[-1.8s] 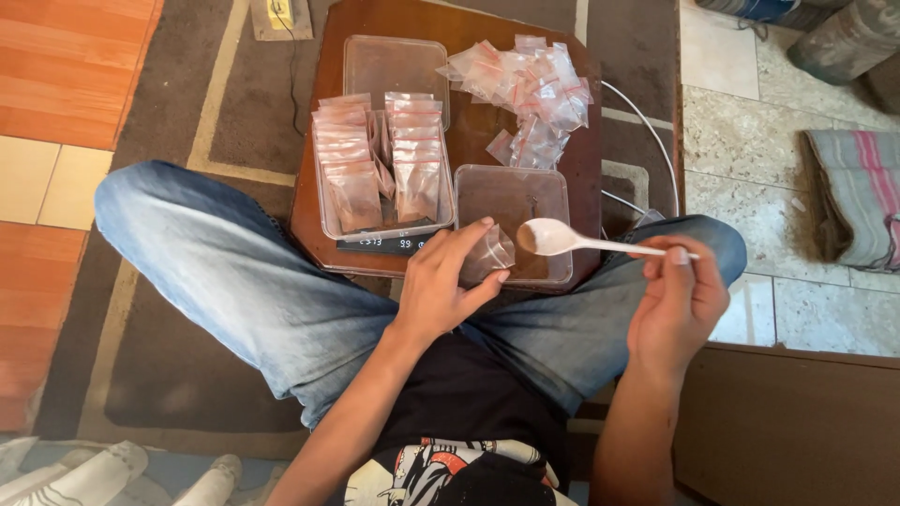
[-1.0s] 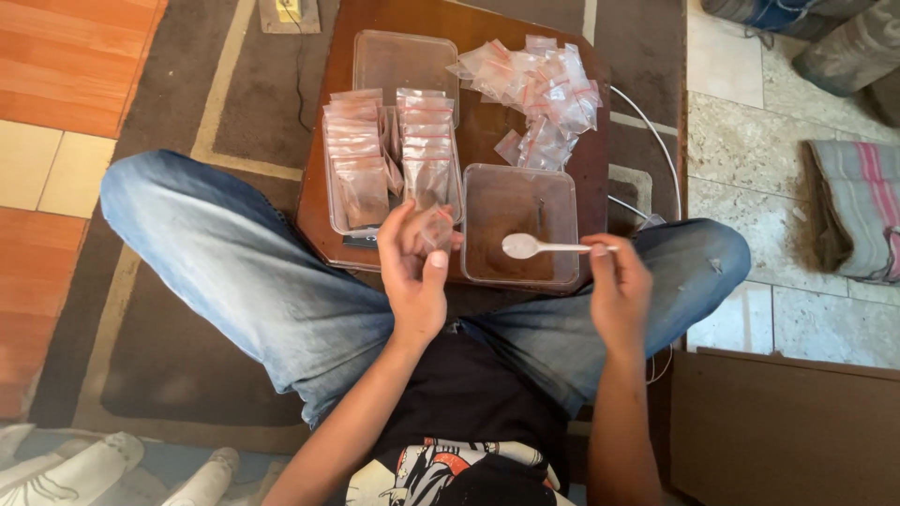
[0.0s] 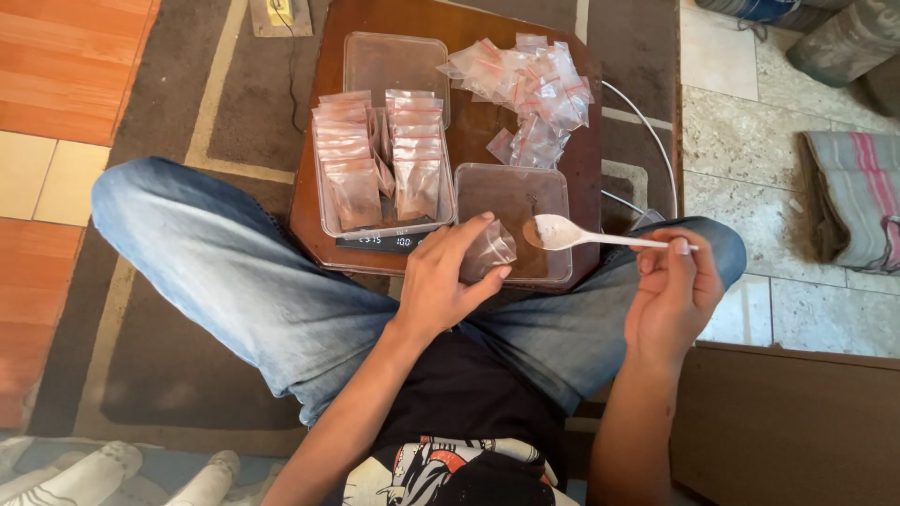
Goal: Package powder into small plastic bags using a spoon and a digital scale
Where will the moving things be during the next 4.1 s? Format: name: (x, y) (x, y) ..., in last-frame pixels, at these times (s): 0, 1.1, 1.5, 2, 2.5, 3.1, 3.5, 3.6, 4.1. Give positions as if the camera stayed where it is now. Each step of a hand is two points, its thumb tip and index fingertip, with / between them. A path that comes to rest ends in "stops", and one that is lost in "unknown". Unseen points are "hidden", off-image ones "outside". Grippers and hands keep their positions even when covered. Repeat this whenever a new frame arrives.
white plastic spoon: (598, 238) (532, 252) (544, 247) (582, 245) (594, 252) (529, 255) (527, 255) (531, 252) (591, 238)
small zip bag of brown powder: (488, 252) (473, 292) (465, 266) (488, 255) (472, 263) (360, 273) (400, 274) (409, 275) (472, 255)
left hand: (507, 263)/(490, 214) (483, 318)/(474, 286) (486, 283)/(464, 237) (504, 266)/(492, 225) (489, 287)/(469, 239) (374, 290)/(332, 246) (416, 288)/(379, 241) (425, 290)/(390, 244) (489, 268)/(470, 228)
right hand: (680, 242)/(664, 237) (577, 246)/(563, 244) (600, 240)/(583, 237) (663, 252)/(642, 249) (677, 261)/(662, 255) (575, 243)/(561, 244) (569, 242)/(555, 242) (578, 242)/(565, 242) (670, 237)/(654, 232)

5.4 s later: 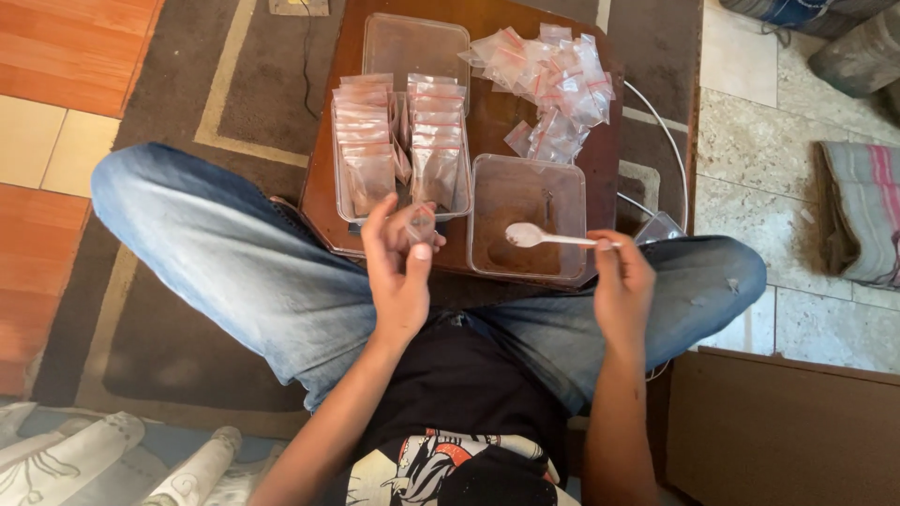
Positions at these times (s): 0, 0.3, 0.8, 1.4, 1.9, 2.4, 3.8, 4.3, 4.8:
white plastic spoon: (557, 239) (544, 249) (612, 244) (608, 249) (541, 250) (605, 236) (570, 247) (601, 235) (542, 264)
small zip bag of brown powder: (412, 228) (426, 232) (494, 254) (506, 262) (433, 240) (503, 249) (479, 247) (504, 250) (505, 264)
left hand: (422, 243)/(393, 197) (435, 246)/(408, 198) (512, 272)/(499, 221) (515, 283)/(506, 249) (448, 266)/(400, 201) (520, 265)/(510, 210) (499, 263)/(471, 203) (519, 262)/(513, 212) (517, 277)/(515, 237)
right hand: (609, 243)/(595, 238) (595, 246)/(580, 246) (697, 258)/(680, 249) (700, 259)/(674, 255) (585, 241)/(570, 243) (684, 240)/(670, 234) (628, 243)/(611, 240) (686, 235)/(662, 233) (585, 260)/(566, 261)

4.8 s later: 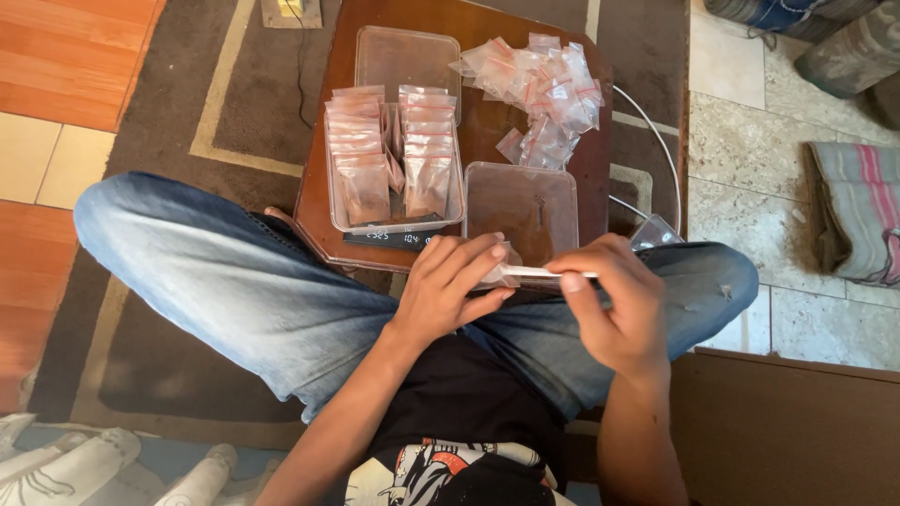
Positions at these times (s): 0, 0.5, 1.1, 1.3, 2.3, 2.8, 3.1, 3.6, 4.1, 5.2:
white plastic spoon: (532, 271) (587, 235) (540, 254) (564, 246) (592, 236) (538, 253) (569, 247) (563, 246) (580, 256) (591, 249)
small zip bag of brown powder: (496, 271) (454, 248) (463, 252) (475, 255) (454, 244) (473, 257) (483, 259) (497, 262) stops
left hand: (509, 284)/(505, 245) (476, 269)/(442, 216) (478, 269)/(448, 214) (492, 271)/(469, 216) (470, 265)/(443, 212) (491, 275)/(468, 219) (501, 272)/(490, 222) (514, 271)/(512, 222) (509, 278)/(507, 233) (509, 275)/(501, 223)
right hand: (574, 266)/(555, 268) (657, 233)/(636, 236) (591, 240)/(576, 242) (624, 238)/(607, 237) (665, 237)/(643, 234) (583, 244)/(566, 247) (630, 242)/(613, 241) (627, 233)/(604, 236) (654, 272)/(629, 265) (660, 250)/(642, 248)

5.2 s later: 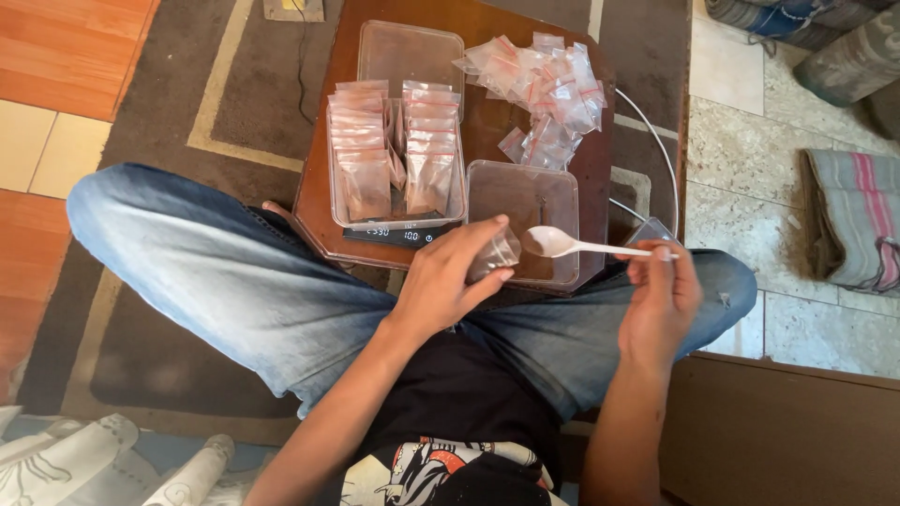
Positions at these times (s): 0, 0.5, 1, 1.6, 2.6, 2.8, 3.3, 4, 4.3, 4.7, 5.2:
white plastic spoon: (591, 247) (569, 253) (566, 251) (546, 264) stops
small zip bag of brown powder: (495, 256) (513, 260) (457, 237) (515, 277) (567, 279) (567, 281) (573, 261) (574, 273) (576, 276) (578, 258) (466, 169)
left hand: (510, 271)/(503, 218) (524, 267)/(527, 227) (426, 226)/(440, 178) (526, 301)/(517, 223) (419, 290)/(419, 239) (424, 291)/(425, 243) (410, 302)/(412, 295) (411, 291)/(422, 243) (412, 296)/(428, 257) (414, 299)/(422, 278) (417, 300)/(420, 282)
right hand: (661, 249)/(644, 246) (639, 262)/(615, 255) (619, 253)/(606, 248) (537, 306)/(538, 287) (554, 300)/(552, 298) (554, 303)/(550, 302) (557, 277)/(565, 267) (564, 294)/(569, 283) (563, 295)/(568, 281) (566, 272)/(573, 257) (459, 188)/(461, 172)

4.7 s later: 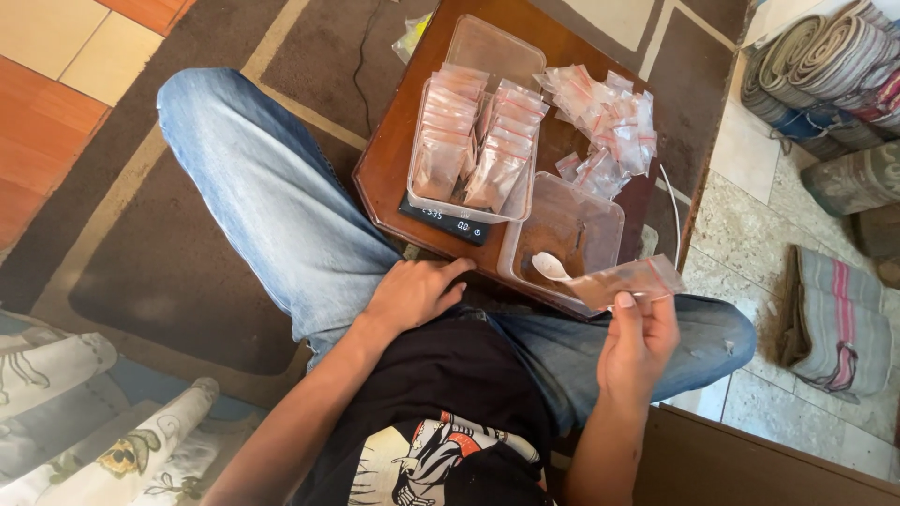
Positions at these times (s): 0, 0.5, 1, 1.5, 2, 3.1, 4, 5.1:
small zip bag of brown powder: (624, 284) (545, 175) (497, 191) (497, 191) (497, 191) (497, 191) (605, 265) (621, 254)
left hand: (460, 284)/(469, 266) (464, 285)/(466, 270) (464, 284)/(466, 268) (466, 281)/(467, 266) (469, 282)/(471, 270) (498, 184)/(495, 177) (616, 273)/(618, 265) (398, 268)/(401, 252)
right hand: (622, 292)/(632, 280) (551, 189)/(557, 175) (723, 218)/(729, 207) (758, 279)/(754, 274) (732, 273)/(732, 272) (686, 270)/(689, 258) (591, 267)/(622, 239) (607, 268)/(622, 244)

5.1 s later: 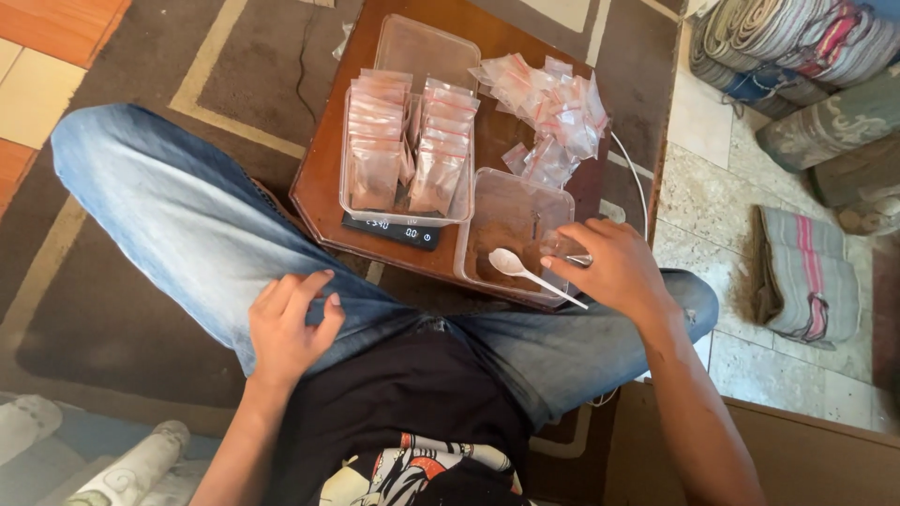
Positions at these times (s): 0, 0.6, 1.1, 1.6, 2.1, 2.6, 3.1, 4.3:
small zip bag of brown powder: (562, 246) (559, 245) (556, 244) (553, 250) (551, 254) (611, 243) (593, 218) (427, 187)
left hand: (333, 292)/(332, 275) (332, 290)/(333, 274) (334, 290)/(335, 274) (333, 288)/(334, 274) (333, 288)/(333, 274) (334, 288)/(334, 273) (333, 289)/(334, 270) (331, 275)/(328, 257)
right hand: (549, 262)/(561, 236) (545, 259)/(553, 239) (543, 260)/(554, 238) (538, 266)/(548, 246) (536, 269)/(544, 248) (622, 242)/(611, 216) (623, 211)/(607, 196) (441, 195)/(442, 184)

